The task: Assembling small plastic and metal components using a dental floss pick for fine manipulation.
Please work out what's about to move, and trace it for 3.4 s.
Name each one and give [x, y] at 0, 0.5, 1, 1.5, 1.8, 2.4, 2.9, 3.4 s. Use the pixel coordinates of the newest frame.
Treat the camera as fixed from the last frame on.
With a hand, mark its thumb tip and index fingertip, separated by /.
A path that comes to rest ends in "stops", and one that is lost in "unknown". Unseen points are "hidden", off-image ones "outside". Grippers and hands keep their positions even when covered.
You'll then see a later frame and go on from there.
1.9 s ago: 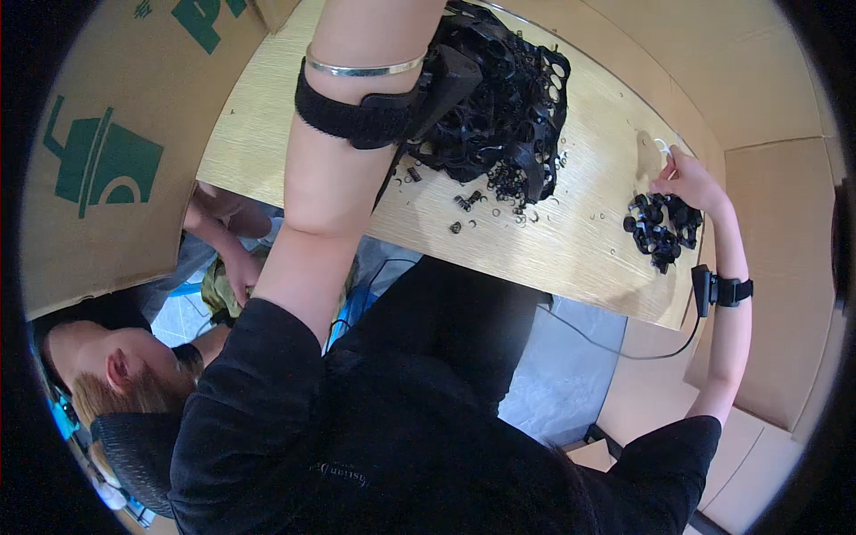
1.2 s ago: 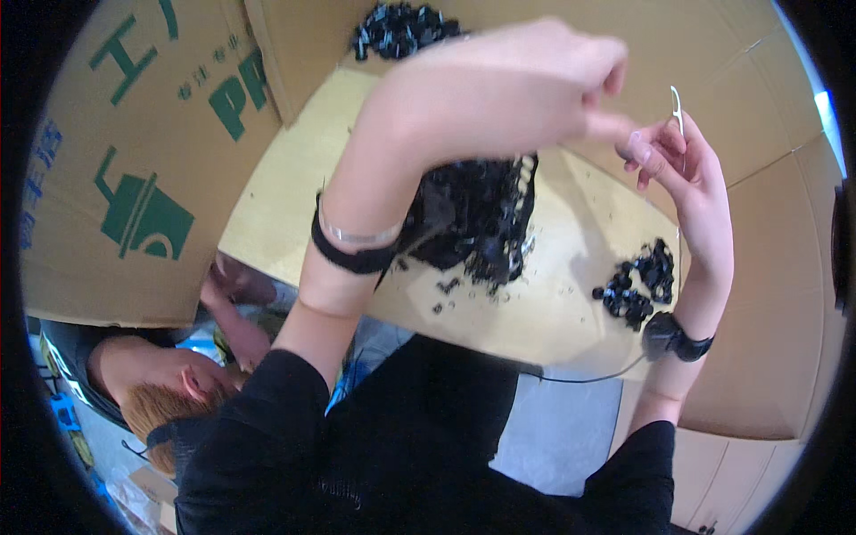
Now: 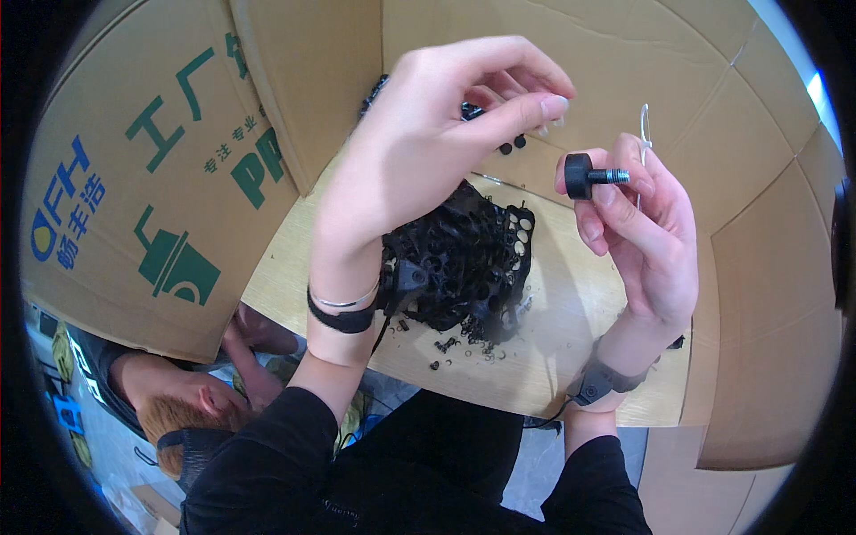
white dental floss pick: [643, 151] [655, 175] [714, 180] [734, 271] [722, 264] [725, 256] [697, 234] [741, 230]
black knob with threaded metal stud: [588, 177] [584, 197] [592, 183] [605, 213] [608, 218] [610, 211] [597, 200] [598, 180]
left hand: [540, 120]/[549, 93] [584, 219]/[608, 173] [578, 239]/[612, 166] [620, 278]/[640, 180] [616, 286]/[631, 182] [594, 280]/[633, 164] [601, 254]/[639, 160] [592, 204]/[585, 149]
right hand: [603, 181]/[642, 192] [598, 207]/[638, 207] [718, 181]/[682, 176] [733, 279]/[704, 186] [712, 267]/[688, 195] [703, 236]/[676, 191] [659, 200]/[649, 177] [650, 190]/[690, 232]

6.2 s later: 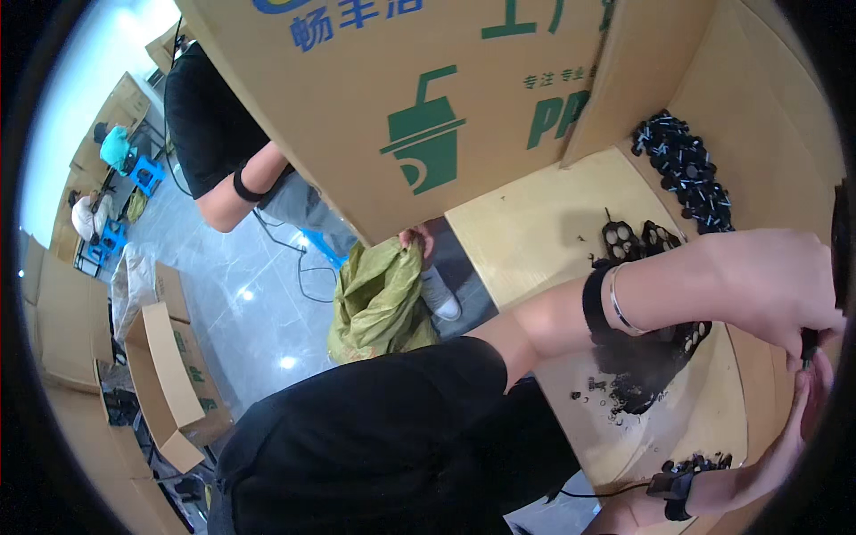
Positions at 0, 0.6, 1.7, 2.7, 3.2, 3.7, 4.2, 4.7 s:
black knob with threaded metal stud: [809, 348] [805, 333] [713, 449] [601, 516] outside [759, 402] hidden hidden
left hand: [794, 374]/[802, 335] [803, 338]/[821, 317] [705, 454]/[722, 433] [593, 516]/[610, 503] outside/[595, 519] [788, 401]/[785, 390] unknown

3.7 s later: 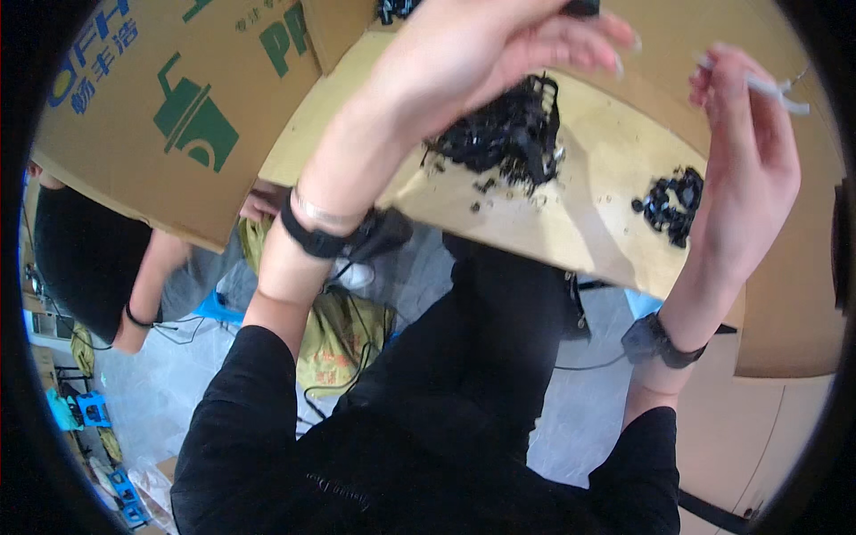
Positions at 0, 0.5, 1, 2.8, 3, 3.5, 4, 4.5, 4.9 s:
white dental floss pick: [760, 84] [755, 23] outside [764, 46] [761, 40] hidden hidden [763, 21] [761, 13]
black knob with threaded metal stud: [580, 7] outside outside outside outside outside outside outside outside
left hand: outside outside outside outside [667, 3]/outside [675, 1]/outside unknown
right hand: [726, 73]/[713, 53] outside outside [667, 32]/[714, 12] [671, 32]/[712, 5] unknown

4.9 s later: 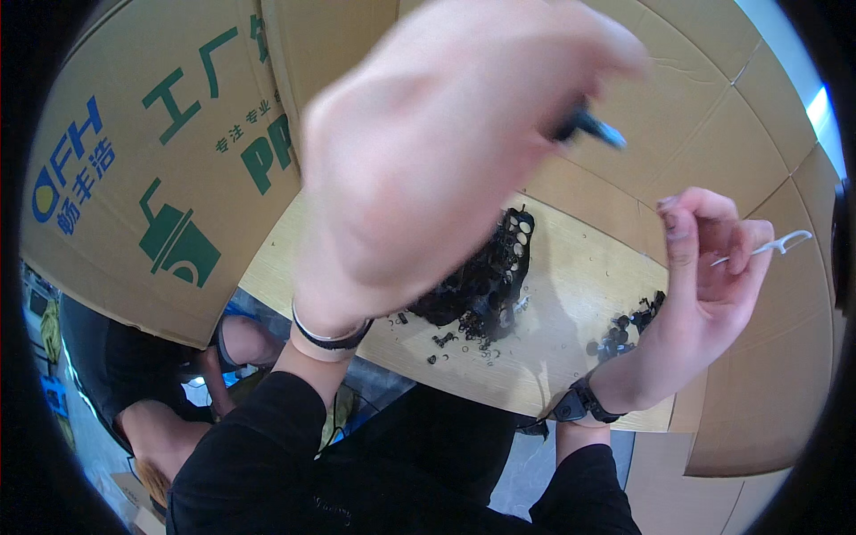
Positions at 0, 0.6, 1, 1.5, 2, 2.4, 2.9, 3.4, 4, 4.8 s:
white dental floss pick: [765, 247] [662, 165] [675, 169] [680, 232] [690, 241] [665, 231] [656, 237] [658, 237] [663, 236] [688, 233]
black knob with threaded metal stud: [580, 122] [541, 122] [530, 112] [576, 178] [586, 213] [571, 199] [573, 191] [576, 192] [580, 189] [604, 175]
left hand: [550, 143]/[605, 64] [539, 153]/[583, 78] [545, 147]/[558, 79] [564, 223]/[611, 134] [568, 263]/[613, 161] [567, 252]/[596, 150] [570, 237]/[586, 151] [573, 234]/[590, 156] [573, 222]/[599, 163] [579, 206]/[635, 141]
right hand: [664, 202]/[718, 245] [614, 165]/[626, 175] [666, 173]/[640, 189] [635, 210]/[628, 187] [652, 223]/[635, 199] [640, 224]/[617, 191] [621, 219]/[610, 184] [619, 219]/[608, 186] [621, 212]/[617, 184] [647, 208]/[654, 177]

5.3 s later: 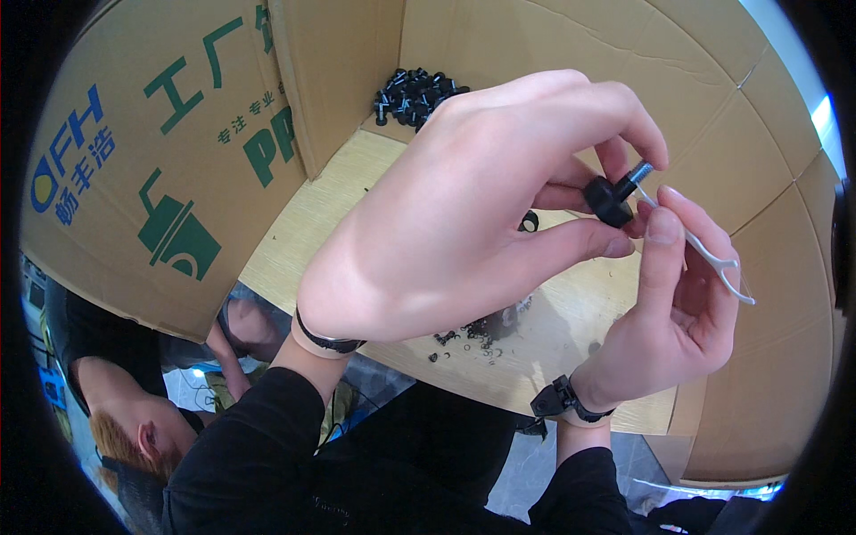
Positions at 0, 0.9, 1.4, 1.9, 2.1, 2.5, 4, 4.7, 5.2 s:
white dental floss pick: [698, 245] [712, 270] [711, 226] [741, 268] [744, 266] [735, 238] [736, 254] [735, 257] [721, 284]
black knob with threaded metal stud: [615, 195] [635, 211] [649, 179] [651, 181] [656, 183] [642, 188] [658, 206] [647, 206] [658, 239]
left hand: [596, 233]/[651, 157] [616, 232]/[655, 165] [642, 186]/[652, 117] [641, 194]/[644, 125] [643, 190]/[652, 128] [631, 202]/[631, 162] [668, 229]/[686, 180] [651, 245]/[682, 175] [649, 273]/[688, 199]
right hand: [646, 221]/[670, 191] [667, 239]/[686, 219] [761, 238]/[702, 237] [654, 202]/[721, 256] [662, 198]/[726, 250] [669, 186]/[708, 223] [767, 287]/[748, 238] [708, 248]/[709, 218] [709, 288]/[698, 243]

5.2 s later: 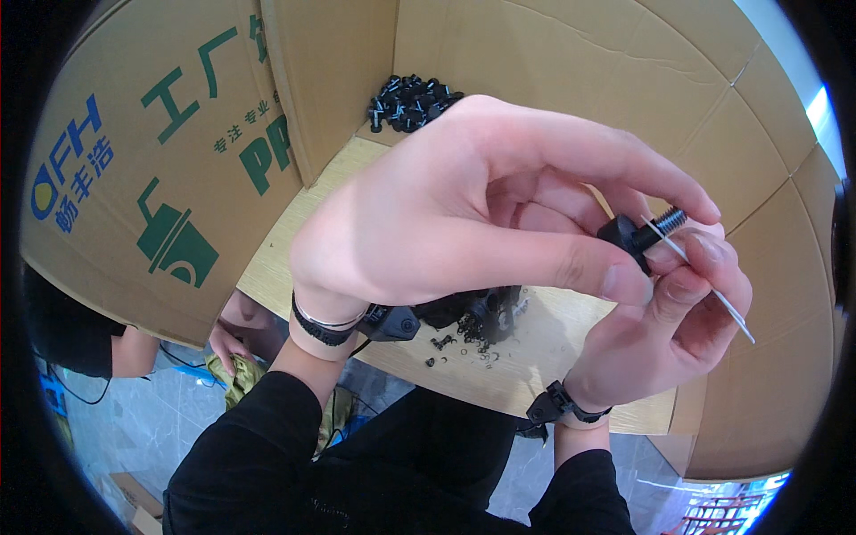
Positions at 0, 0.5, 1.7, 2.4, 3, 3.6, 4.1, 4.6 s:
white dental floss pick: [706, 282] [761, 259] [757, 285] [792, 312] [732, 196] [747, 231] [770, 257] [789, 284]
black knob with threaded metal stud: [637, 239] [615, 208] [615, 217] [565, 115] [599, 197] [659, 225] [605, 236] [613, 160]
thin black rubber strand: hidden hidden hidden hidden hidden hidden [669, 212] [707, 193]
left hand: [627, 274]/[669, 197] [630, 262]/[618, 180] [584, 246]/[619, 182] [561, 142]/[569, 88] [584, 211]/[593, 175] [586, 251]/[609, 223] [580, 232]/[595, 220] [584, 180]/[611, 136]
right hand: [693, 287]/[682, 241] [763, 270]/[719, 266] [670, 223]/[725, 275] [728, 236]/[758, 289] [622, 201]/[680, 200] [711, 197]/[712, 188] [734, 204]/[738, 186] [768, 225]/[770, 253]

